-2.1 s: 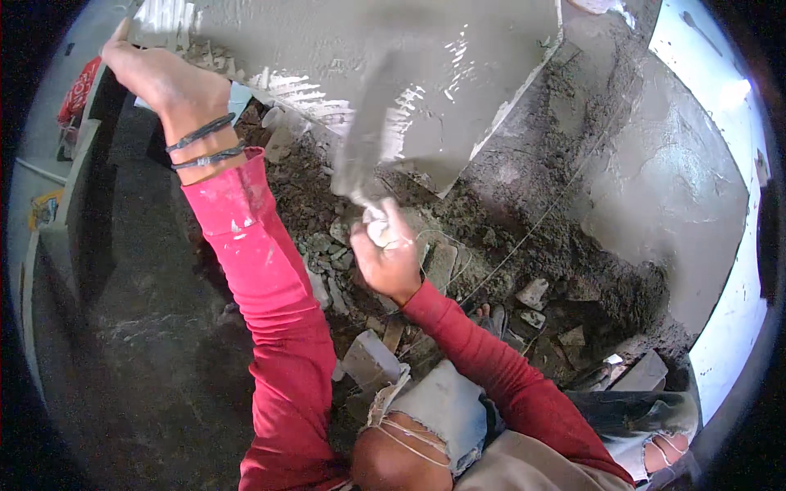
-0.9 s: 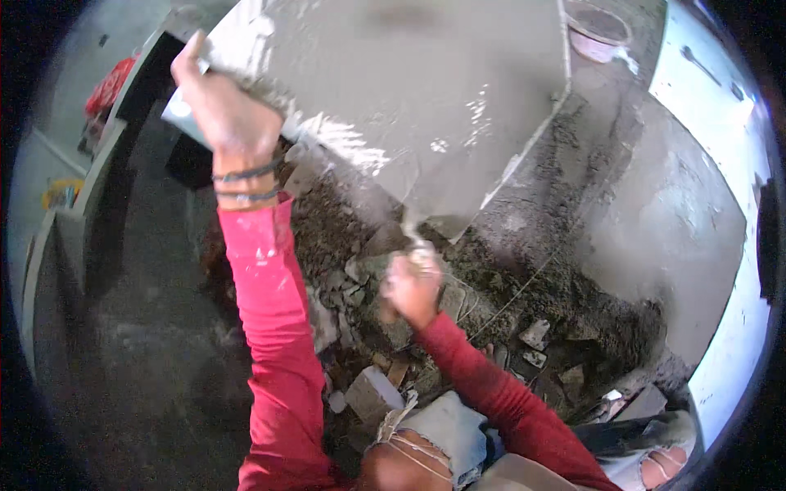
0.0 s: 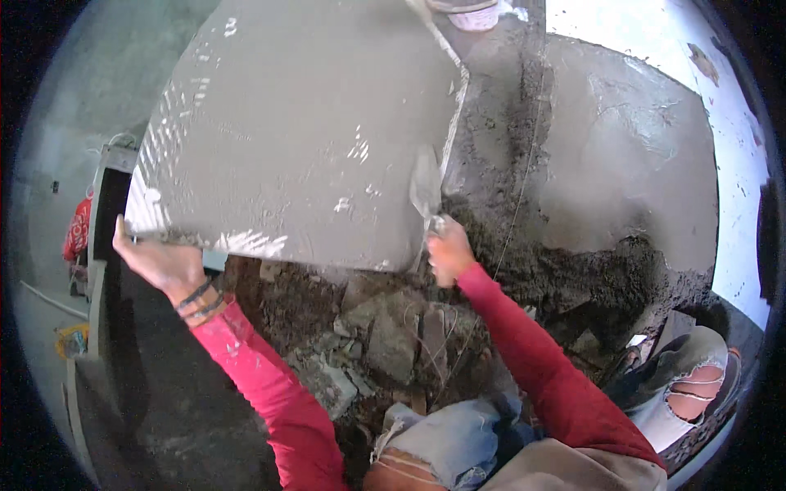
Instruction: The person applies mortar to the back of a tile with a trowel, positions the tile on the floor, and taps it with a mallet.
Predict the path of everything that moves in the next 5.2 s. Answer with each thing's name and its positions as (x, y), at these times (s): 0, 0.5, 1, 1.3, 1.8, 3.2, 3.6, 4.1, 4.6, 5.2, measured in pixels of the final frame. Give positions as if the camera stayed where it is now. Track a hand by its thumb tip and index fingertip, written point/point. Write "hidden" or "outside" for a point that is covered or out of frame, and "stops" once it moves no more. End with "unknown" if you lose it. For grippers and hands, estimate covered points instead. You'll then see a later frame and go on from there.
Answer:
large white marble-look tile with mortar-coated back: (301, 135) (297, 138) (304, 116) (287, 109) (271, 100) (300, 136) (346, 99) (342, 101) (341, 101) (318, 117)
steel trowel with wooden handle: (427, 209) (446, 118) (463, 99) (407, 42) (239, 135) (404, 295) hidden (694, 397) (689, 408) hidden
left hand: (114, 222)/(135, 189) (117, 246)/(113, 234) (114, 246)/(114, 233) (119, 250)/(123, 228) (122, 216)/(135, 181) (145, 247)/(155, 229) (167, 226)/(173, 206) (160, 209)/(169, 193) (157, 238)/(172, 217) (167, 224)/(166, 208)
right hand: (422, 226)/(428, 223) (461, 113)/(458, 129) (462, 106)/(458, 115) (413, 39)/(416, 54) (255, 169)/(278, 168) (449, 297)/(454, 282) unknown

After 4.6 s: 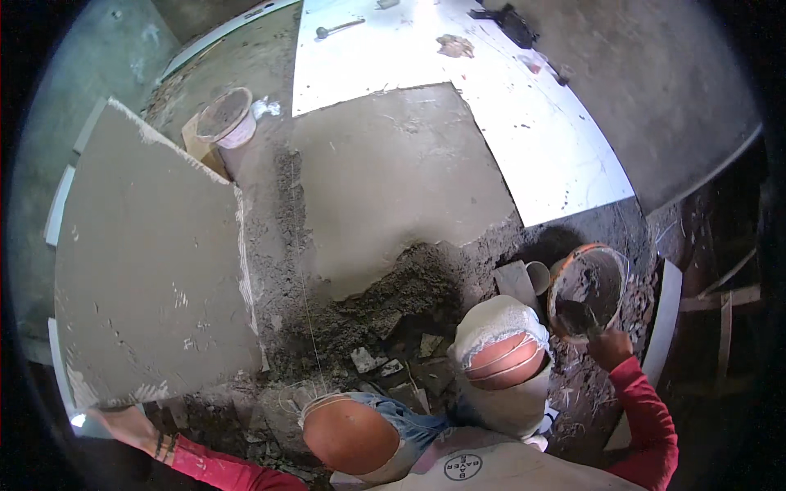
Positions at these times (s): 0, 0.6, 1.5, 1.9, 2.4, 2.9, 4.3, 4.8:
large white marble-look tile with mortar-coated back: (154, 264) (142, 287) (118, 302) (114, 295) (117, 291) (113, 285) (103, 320) (107, 327)
steel trowel with wooden handle: (589, 313) (614, 240) (223, 211) (182, 198) (112, 187) (187, 197) (155, 370) (158, 408)
left hand: (90, 409)/(90, 392) (91, 396)/(84, 385) (88, 416)/(86, 394) (92, 422)/(87, 402) (99, 426)/(98, 420) (100, 423)/(100, 412) (77, 422)/(87, 376) (78, 425)/(91, 382)
right hand: (592, 347)/(595, 339) (635, 300)/(639, 276) (230, 211)/(231, 220) (189, 193)/(190, 211) (118, 192)/(128, 205) (195, 193)/(196, 211) (170, 388)/(180, 392) (185, 422)/(186, 417)

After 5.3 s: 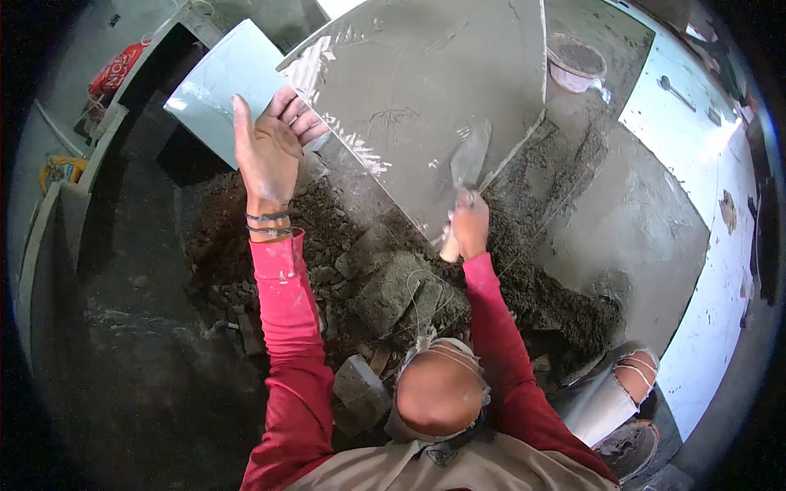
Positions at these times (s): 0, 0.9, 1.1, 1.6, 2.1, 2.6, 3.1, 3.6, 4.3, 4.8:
large white marble-look tile with mortar-coated back: (430, 92) (429, 93) (422, 102) (426, 114) (435, 108) (418, 117) (438, 116) (422, 104) (425, 85) (466, 54)
steel trowel with wooden handle: (465, 176) (445, 173) (396, 213) (460, 219) (491, 189) (412, 248) (417, 253) (343, 237) (397, 54) (412, 18)
left hand: (235, 101)/(300, 92) (243, 100)/(300, 94) (230, 111)/(292, 99) (232, 111)/(290, 99) (250, 102)/(302, 93) (239, 108)/(292, 98) (255, 104)/(311, 95) (222, 97)/(307, 101) (318, 105)/(330, 95) (306, 117)/(310, 105)
right hand: (459, 192)/(458, 190) (436, 187)/(430, 192) (409, 231)/(414, 230) (447, 233)/(440, 233) (481, 197)/(475, 205) (421, 262)/(421, 254) (406, 279)/(410, 277) (363, 266)/(368, 262) (444, 118)/(428, 79) (482, 169)/(485, 105)

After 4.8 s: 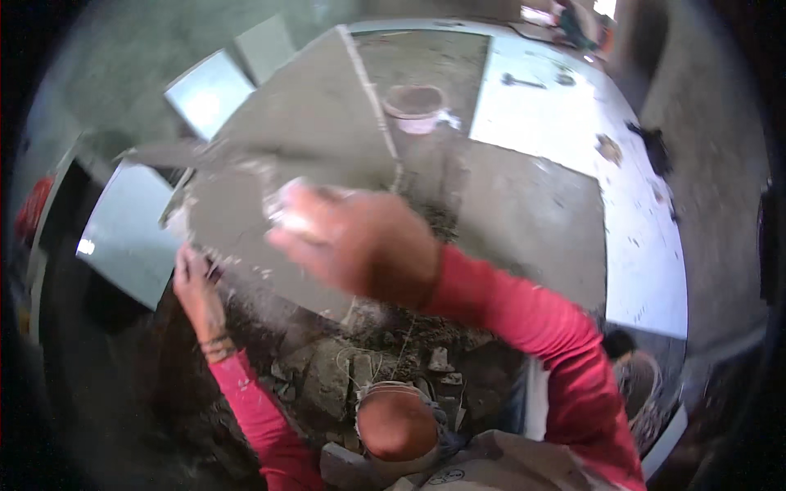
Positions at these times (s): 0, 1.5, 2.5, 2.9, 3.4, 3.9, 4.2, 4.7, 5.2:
large white marble-look tile with mortar-coated back: (301, 153) (318, 179) (392, 173) (409, 126) (448, 126) (441, 149) (460, 128) (536, 205) (531, 250)
steel trowel with wooden handle: (227, 166) hidden hidden hidden hidden hidden hidden hidden (609, 422)
left hand: (191, 252)/(192, 240) (201, 266)/(209, 270) (359, 117)/(335, 108) (403, 50)/(392, 42) (411, 222)/(425, 227) (429, 240)/(432, 245) (424, 234)/(435, 237) (409, 195)/(415, 206) (414, 218)/(414, 227)
right hand: (312, 258)/(294, 212) (585, 294)/(591, 298) (317, 32)/(377, 68) (411, 29)/(458, 41) (437, 24)/(470, 31) outside outside/(526, 6) (658, 286)/(641, 307) (618, 326)/(600, 342)

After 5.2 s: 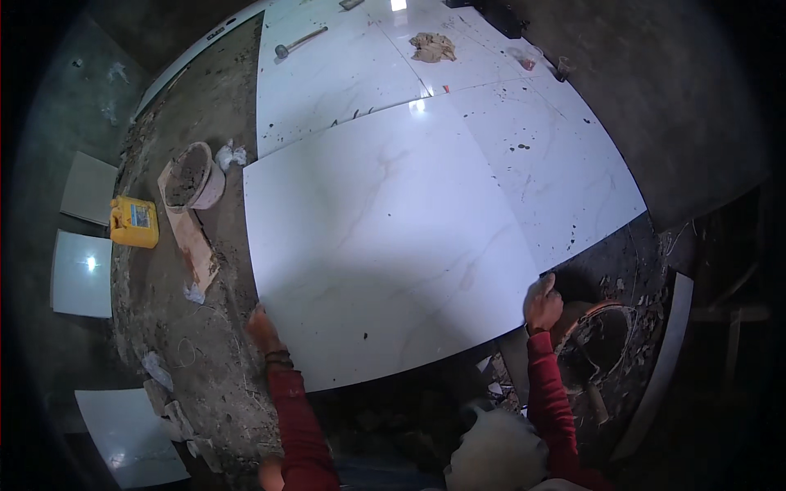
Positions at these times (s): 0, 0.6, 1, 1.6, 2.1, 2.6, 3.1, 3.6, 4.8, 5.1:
large white marble-look tile with mortar-coated back: (387, 245) (374, 239) (376, 233) (386, 222) (376, 225) (375, 227) (369, 218) stops
left hand: (254, 303)/(264, 306) (256, 286)/(264, 290) (259, 279)/(265, 285) (273, 273)/(278, 281) (274, 282)/(279, 290) (266, 280)/(269, 284) (205, 251)/(210, 252) (350, 295)/(327, 272) (322, 146)/(300, 134) (331, 148)/(308, 135)
right hand: (547, 272)/(535, 291) (530, 252)/(521, 275) (530, 250)/(522, 273) (527, 244)/(538, 262) (512, 244)/(526, 254) (543, 237)/(557, 255) (467, 314)/(477, 310) (381, 185)/(402, 148) (399, 178)/(410, 148) (376, 138)/(386, 114)

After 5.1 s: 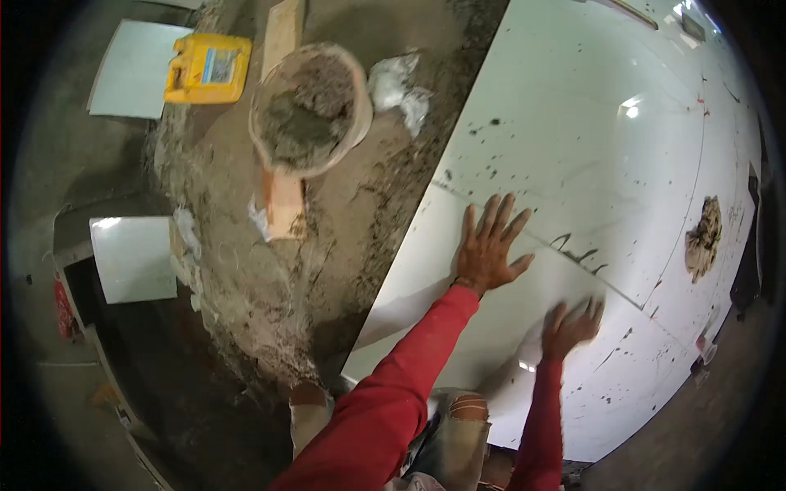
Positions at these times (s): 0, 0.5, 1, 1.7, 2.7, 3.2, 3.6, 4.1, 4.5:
rubber mallet with wooden handle: (629, 10) (629, 10) (591, 6) (552, 348) (462, 480) (520, 479) (548, 443) (595, 426) (592, 416)

